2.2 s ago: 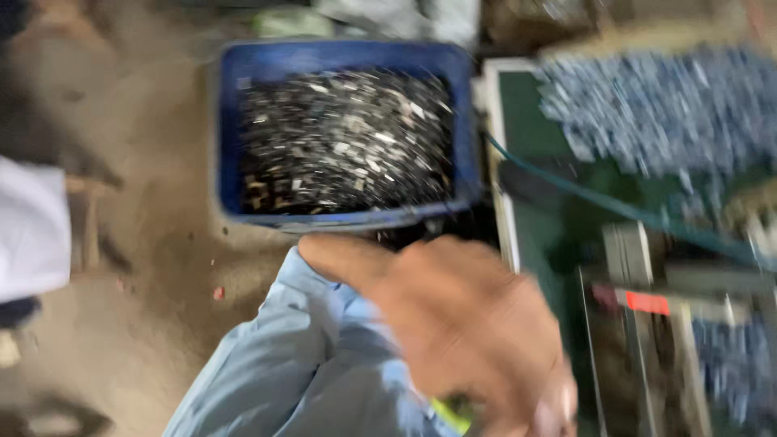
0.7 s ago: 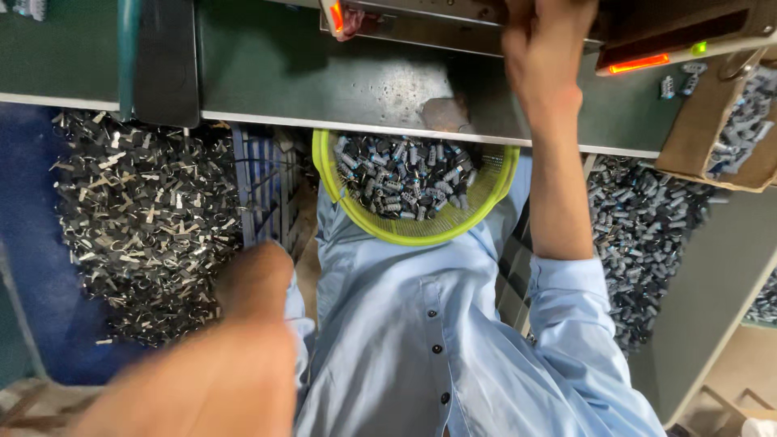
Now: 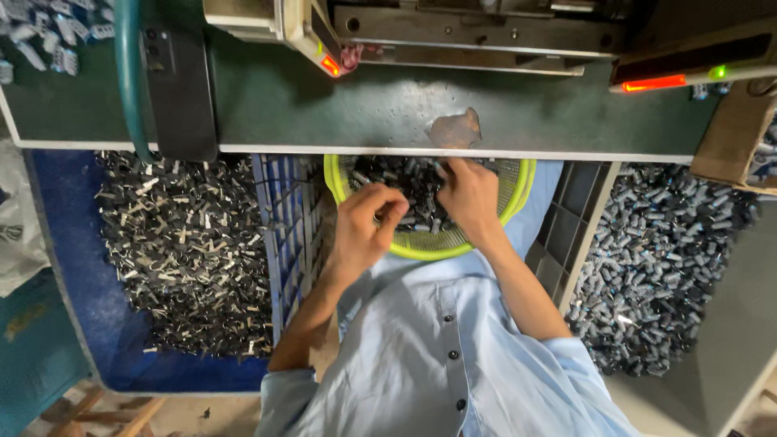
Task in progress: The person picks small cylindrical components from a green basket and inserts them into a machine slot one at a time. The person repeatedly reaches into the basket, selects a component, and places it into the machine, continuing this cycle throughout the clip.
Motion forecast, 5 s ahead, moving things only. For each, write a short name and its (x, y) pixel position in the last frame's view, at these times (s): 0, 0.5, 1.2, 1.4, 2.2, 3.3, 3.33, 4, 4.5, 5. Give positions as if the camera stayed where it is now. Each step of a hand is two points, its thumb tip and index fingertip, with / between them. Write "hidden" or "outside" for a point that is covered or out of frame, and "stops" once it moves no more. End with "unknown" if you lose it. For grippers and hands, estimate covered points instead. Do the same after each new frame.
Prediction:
small grey-blue cylindrical component: hidden (447, 211) (476, 187) (479, 153) hidden hidden hidden hidden hidden hidden
small grey-blue cylindrical component: hidden hidden hidden hidden (418, 205) (470, 143) (474, 129) hidden hidden hidden
left hand: (404, 204)/(400, 200) (441, 215)/(432, 208) (439, 218)/(435, 219) (411, 195)/(411, 190) (403, 217)/(395, 207) (323, 221)/(305, 193) (352, 224)/(339, 196) (409, 212)/(414, 207) (396, 205)/(394, 196) (412, 201)/(411, 193)
right hand: (444, 172)/(442, 159) (455, 212)/(462, 204) (471, 187)/(488, 179) (482, 154)/(509, 136) (417, 207)/(411, 192) (470, 146)/(505, 128) (469, 130)/(497, 112) (480, 90)/(468, 82) (420, 204)/(431, 181) (422, 202)/(435, 183)

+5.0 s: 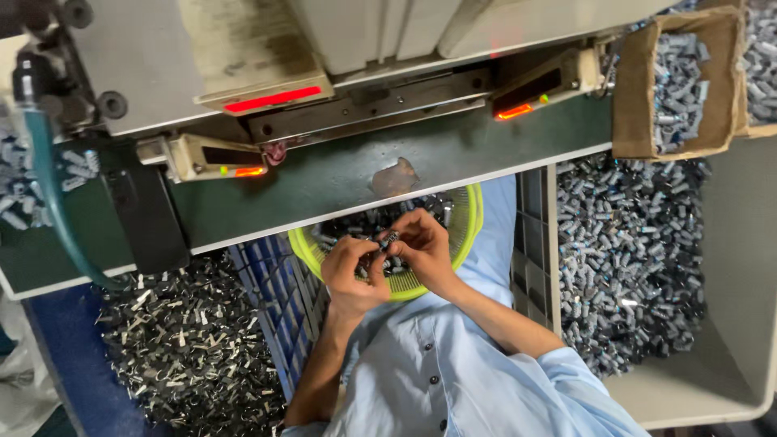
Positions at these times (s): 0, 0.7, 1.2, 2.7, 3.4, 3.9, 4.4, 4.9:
small grey-blue cylindrical component: (388, 240) (375, 78) hidden hidden hidden hidden hidden hidden
small grey-blue cylindrical component: hidden hidden hidden hidden hidden (402, 251) (415, 213) (375, 77)
left hand: (378, 252)/(374, 245) (374, 255)/(377, 255) (347, 255)/(354, 259) (321, 288)/(352, 264) (354, 244)/(357, 244) (385, 258)/(383, 252) (364, 264)/(362, 259) (353, 267)/(374, 272)
right hand: (392, 248)/(398, 227) (397, 93)/(383, 75) (377, 246)/(372, 209) (400, 76)/(386, 73) (381, 225)/(375, 212) (409, 250)/(417, 236) (411, 219)/(428, 203) (391, 74)/(367, 65)

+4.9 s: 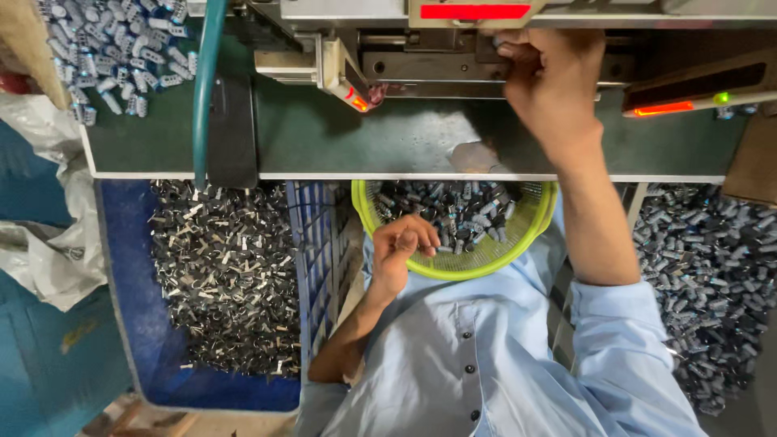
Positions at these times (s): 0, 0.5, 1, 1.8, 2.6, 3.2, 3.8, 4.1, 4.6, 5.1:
small grey-blue cylindrical component: hidden (439, 229) (462, 223) hidden hidden hidden hidden hidden hidden hidden
small grey-blue cylindrical component: hidden hidden hidden hidden hidden (479, 234) (515, 197) (517, 52) (488, 40) hidden
left hand: (411, 234)/(426, 245) (437, 237)/(430, 225) (444, 228)/(448, 221) (436, 232)/(433, 216) (464, 244)/(473, 230) (460, 225)/(476, 223) (441, 217)/(439, 213) (429, 223)/(431, 216) (440, 219)/(440, 211) (418, 223)/(417, 216)
right hand: (518, 41)/(499, 25) (446, 234)/(444, 226) (459, 226)/(472, 214) (526, 43)/(516, 35) (507, 231)/(504, 222) (488, 231)/(501, 222) (520, 187)/(555, 196) (533, 73)/(547, 54) (515, 60)/(499, 41) (440, 241)/(447, 210)

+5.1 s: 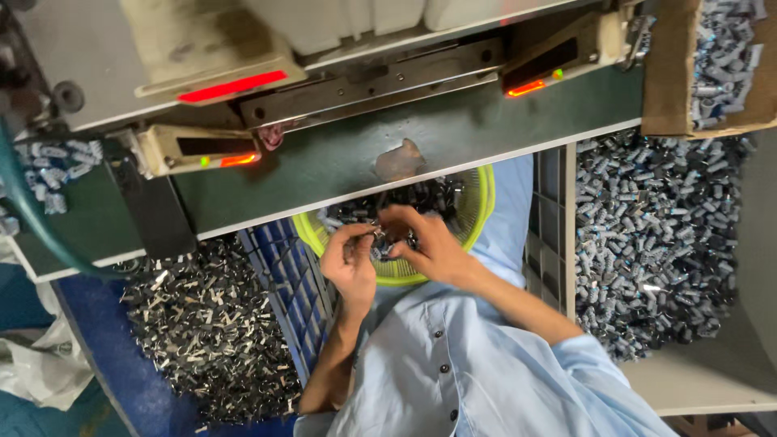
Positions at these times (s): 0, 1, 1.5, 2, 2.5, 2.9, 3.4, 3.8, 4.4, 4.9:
small grey-blue cylindrical component: (378, 231) (407, 225) (435, 152) (370, 51) hidden hidden hidden hidden hidden hidden
small grey-blue cylindrical component: hidden hidden hidden hidden hidden hidden (390, 233) (420, 205) (374, 43) hidden
left hand: (368, 236)/(365, 230) (393, 239)/(395, 240) (232, 327)/(236, 313) (323, 254)/(323, 249) (387, 216)/(377, 218) (391, 244)/(388, 230) (385, 238)/(377, 236) (379, 249)/(378, 243) (221, 307)/(229, 292) (379, 237)/(378, 226)
right hand: (390, 249)/(389, 217) (409, 229)/(419, 215) (437, 147)/(461, 142) (417, 69)/(391, 64) (439, 225)/(432, 228) (405, 243)/(393, 230) (398, 239)/(403, 223) (421, 206)/(436, 200) (403, 42)/(381, 36) (416, 217)/(412, 214)

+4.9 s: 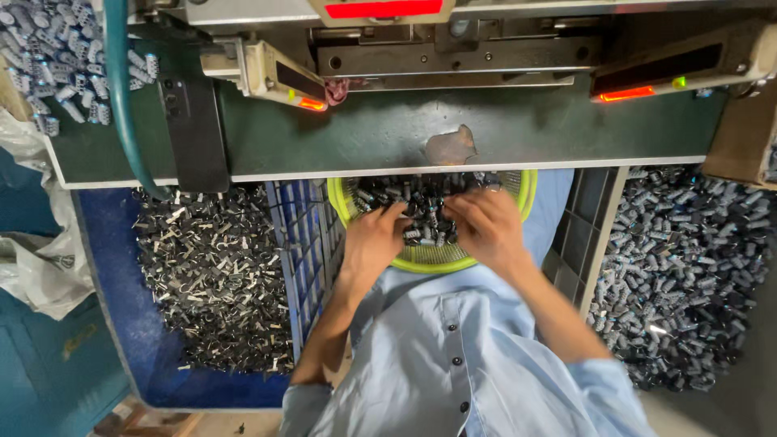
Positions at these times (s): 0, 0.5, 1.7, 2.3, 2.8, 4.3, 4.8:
small grey-blue cylindrical component: hidden hidden (457, 214) (494, 197) hidden hidden hidden
small grey-blue cylindrical component: hidden hidden hidden hidden (406, 215) (490, 169) hidden
left hand: (406, 219)/(407, 209) (423, 210)/(430, 208) (431, 223)/(436, 218) (427, 226)/(428, 221) (403, 220)/(402, 212) (374, 229)/(370, 218) (283, 245)/(312, 251)
right hand: (453, 207)/(451, 203) (465, 223)/(468, 202) (460, 214)/(474, 205) (499, 202)/(511, 200) outside (492, 160)/(514, 157) unknown

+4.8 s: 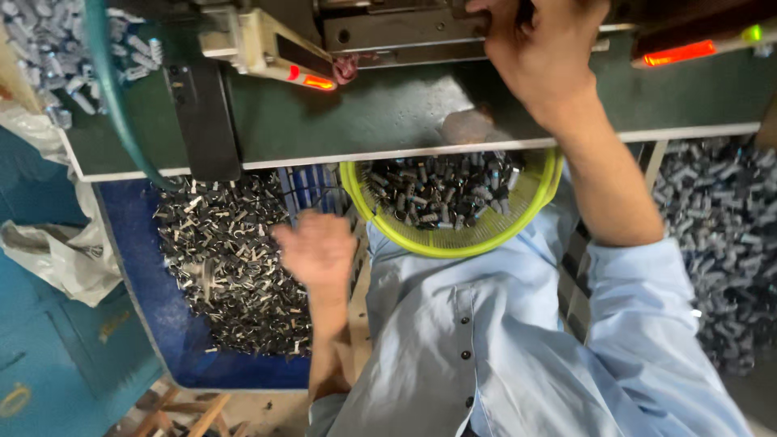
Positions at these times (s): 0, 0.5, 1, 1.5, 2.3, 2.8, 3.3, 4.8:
small grey-blue cylindrical component: hidden hidden hidden (477, 199) (437, 188) (393, 207) (429, 238) hidden
left hand: (298, 231)/(327, 237) (486, 178)/(498, 162) (463, 207)/(449, 193) (474, 214)/(461, 203) (427, 209)/(415, 202) (436, 194)/(423, 188) (442, 206)/(443, 207) (250, 265)/(263, 248)

